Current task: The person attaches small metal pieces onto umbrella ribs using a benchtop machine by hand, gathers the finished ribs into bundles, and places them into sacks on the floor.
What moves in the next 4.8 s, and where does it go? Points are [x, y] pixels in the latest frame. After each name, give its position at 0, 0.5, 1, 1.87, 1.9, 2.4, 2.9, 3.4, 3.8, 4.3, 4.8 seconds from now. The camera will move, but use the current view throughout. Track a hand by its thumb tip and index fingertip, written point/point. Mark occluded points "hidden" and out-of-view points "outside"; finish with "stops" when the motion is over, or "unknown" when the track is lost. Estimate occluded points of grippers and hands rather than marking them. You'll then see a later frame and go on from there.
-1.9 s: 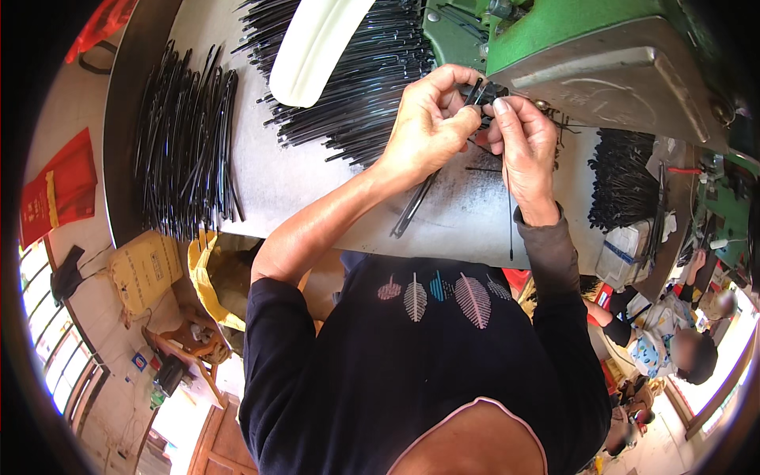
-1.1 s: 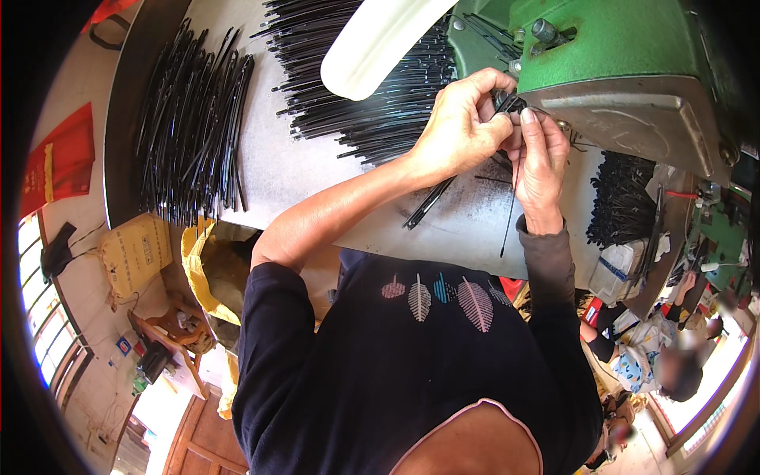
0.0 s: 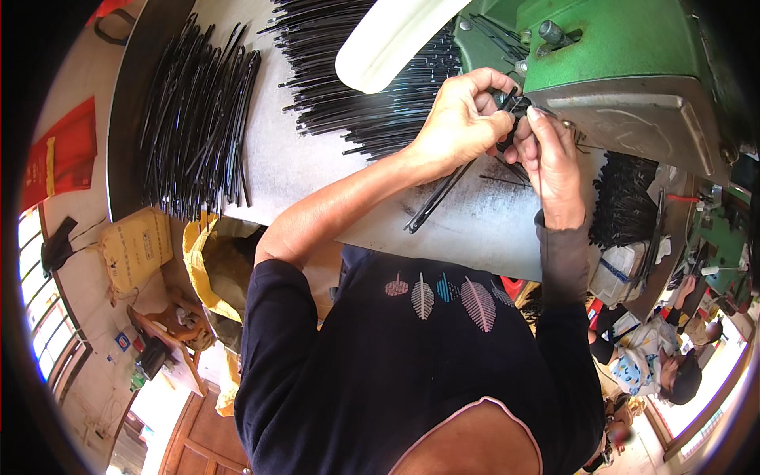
black folding umbrella rib: [461, 170] [475, 173] [480, 165] [481, 173] [481, 171] [481, 170] [485, 173] [484, 170] [388, 146] [266, 134] [266, 134]
thin black wire rib: [539, 184] [482, 203] [487, 194] [492, 197] [492, 195] [490, 192] [496, 202] [490, 205] hidden hidden hidden
left hand: [515, 121]/[515, 99] [521, 122]/[513, 101] [525, 109]/[507, 91] [521, 112]/[508, 96] [521, 112]/[508, 95] [522, 107]/[510, 92] [528, 107]/[514, 100] [529, 110]/[518, 108] [431, 72]/[424, 68] [421, 186]/[421, 180] [417, 191]/[418, 180]
right hand: [535, 111]/[522, 135] [495, 159]/[474, 183] [501, 145]/[482, 173] [500, 152]/[482, 180] [501, 151]/[482, 179] [501, 147]/[481, 171] [517, 146]/[489, 175] [513, 145]/[486, 174] [521, 167]/[521, 160] [508, 180]/[508, 177] [495, 174]/[498, 168]

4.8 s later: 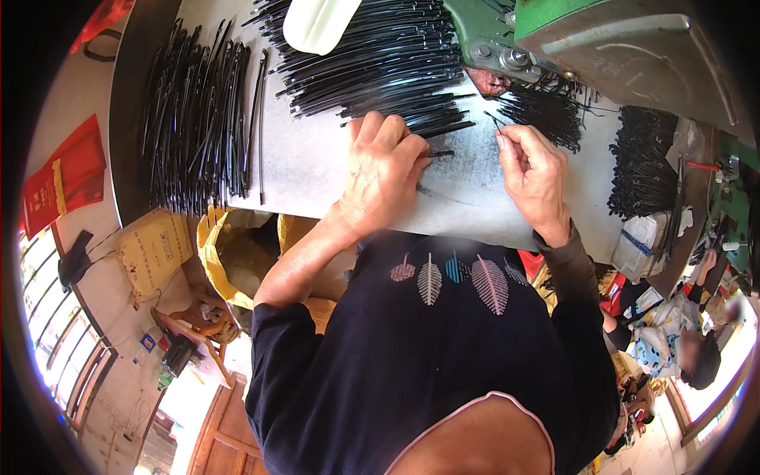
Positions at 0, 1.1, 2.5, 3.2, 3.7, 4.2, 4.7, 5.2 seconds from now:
black folding umbrella rib: [392, 154] [428, 94] [393, 65] [376, 67] [426, 95] stops
short black metal strut: [508, 135] [513, 111] [473, 117] [502, 116] [521, 115] [530, 110] stops
left hand: [422, 164]/[421, 152] [485, 69]/[485, 62] [455, 36]/[455, 22] [416, 38]/[432, 23] [466, 77]/[484, 54] [472, 78]/[496, 50] [481, 75]/[498, 56] [473, 82]/[498, 55]
right hand: [502, 141]/[505, 134] [499, 97]/[495, 88] [483, 100]/[473, 115] [488, 176]/[487, 173] [505, 106]/[501, 94] [513, 100]/[507, 91] stops

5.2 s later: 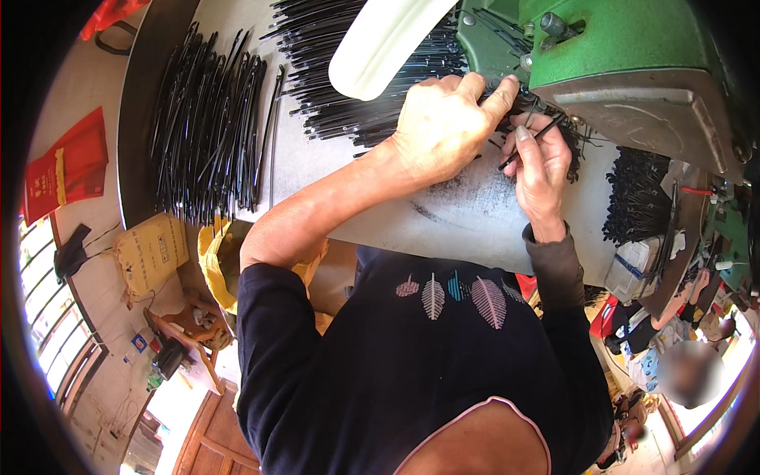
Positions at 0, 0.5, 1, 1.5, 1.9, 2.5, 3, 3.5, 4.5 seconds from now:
black folding umbrella rib: [439, 126] [440, 124] [442, 125] [464, 131] [454, 122] [507, 80] [509, 81] [508, 87] [527, 185]
short black metal strut: [532, 141] [537, 144] [534, 146] [510, 142] [502, 121] [549, 106] [552, 106] [551, 143] [540, 226]
left hand: [483, 115]/[508, 90] [481, 115]/[508, 91] [485, 119]/[507, 92] [463, 136]/[457, 147] [453, 129]/[447, 143] [484, 66]/[493, 78] [488, 58]/[496, 84] [488, 60]/[498, 82] [505, 138]/[503, 143]
right hand: [519, 129]/[512, 121] [525, 132]/[517, 123] [527, 132]/[518, 121] [520, 131]/[502, 127] [510, 110]/[481, 97] [579, 122]/[565, 110] [580, 122]/[564, 108] [576, 127]/[563, 121] [648, 164]/[650, 154]

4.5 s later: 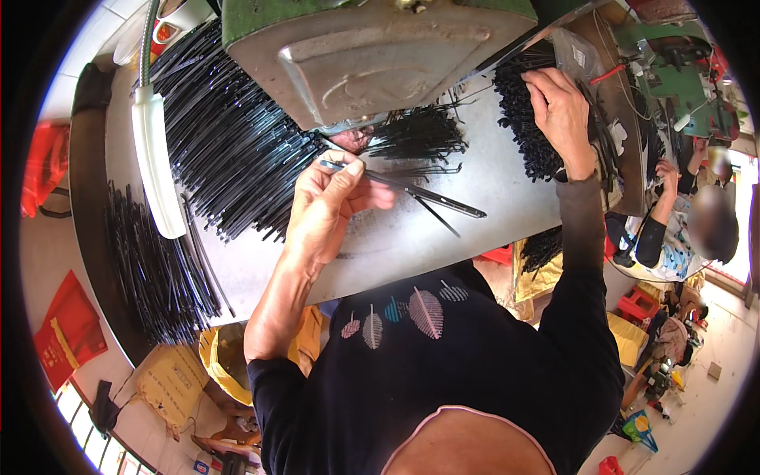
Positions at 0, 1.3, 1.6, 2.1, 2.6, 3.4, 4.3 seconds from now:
black folding umbrella rib: [401, 186] [348, 199] [347, 203] [354, 195] [355, 193] [365, 191] [364, 183]
thin black wire rib: hidden [418, 198] [415, 196] [422, 186] [416, 186] [391, 214] [388, 206]
left hand: [356, 161]/[361, 165] [356, 151]/[345, 140] [354, 150]/[347, 126] [360, 136]/[357, 113] [365, 134]/[361, 109] [369, 134]/[354, 113] [367, 114]/[347, 109]
right hand: [531, 84]/[526, 74] [368, 134]/[366, 140] [365, 133]/[363, 139] [378, 120]/[373, 125] [381, 114]/[373, 128] [375, 162]/[368, 190] [372, 144]/[363, 174]

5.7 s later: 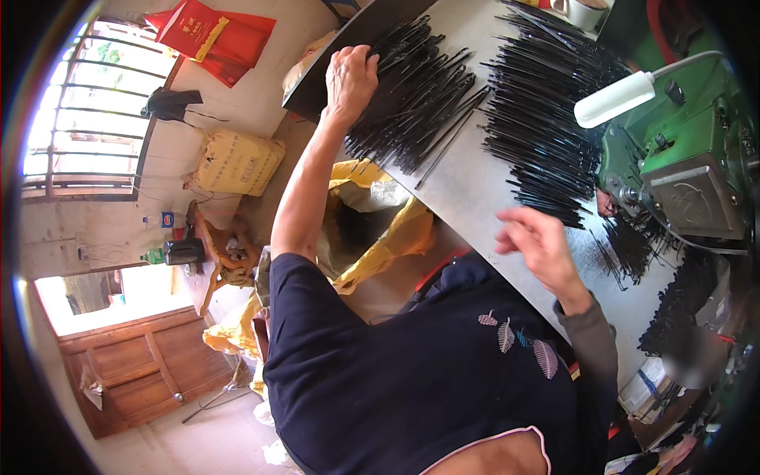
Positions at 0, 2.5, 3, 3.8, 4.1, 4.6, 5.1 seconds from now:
bundle of black umbrella ribs: [410, 97] [421, 122] [371, 54] [356, 66] [370, 89] [343, 38] [275, 153]
left hand: [378, 56]/[367, 49] [408, 89]/[402, 89] [399, 82]/[350, 49] [380, 72]/[382, 69] [373, 79]/[389, 84] [369, 69]/[352, 44] [270, 173]/[272, 156]
right hand: [510, 225]/[502, 220] [403, 114]/[399, 97] [388, 100]/[379, 63] [384, 103]/[389, 67] [379, 100]/[387, 91] [376, 89]/[379, 33] [317, 192]/[301, 166]

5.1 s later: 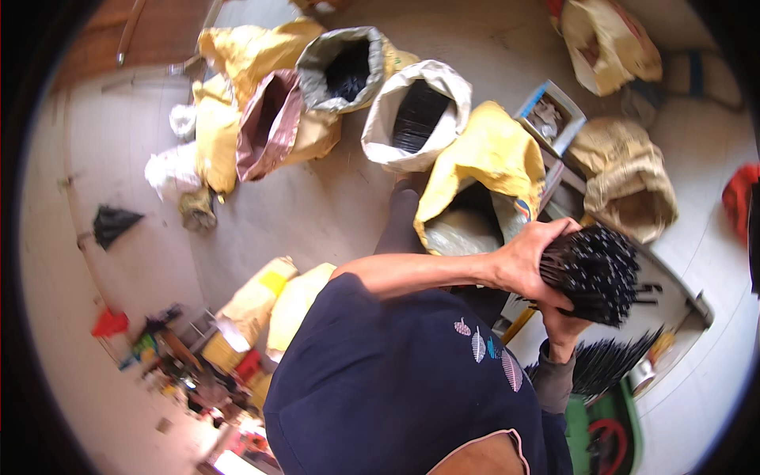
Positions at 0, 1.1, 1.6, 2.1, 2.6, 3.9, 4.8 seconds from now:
bundle of black umbrella ribs: [587, 275] [336, 73] [342, 75] [348, 71] [348, 71] [348, 71] hidden
pink woven sack: [270, 123] [270, 123] [276, 113] [289, 124] [290, 127] [274, 123] [274, 123]
left hand: [565, 310]/[584, 244] [348, 60]/[351, 62] [322, 91]/[315, 88] [331, 100]/[323, 97] [337, 116]/[338, 116] [362, 148]/[366, 146] [457, 290]/[468, 290]
right hand: [537, 285]/[566, 261] [343, 71]/[354, 75] [342, 73]/[358, 57] [338, 90]/[335, 72] [339, 102]/[334, 85] [339, 156]/[337, 129] [452, 346]/[459, 344]

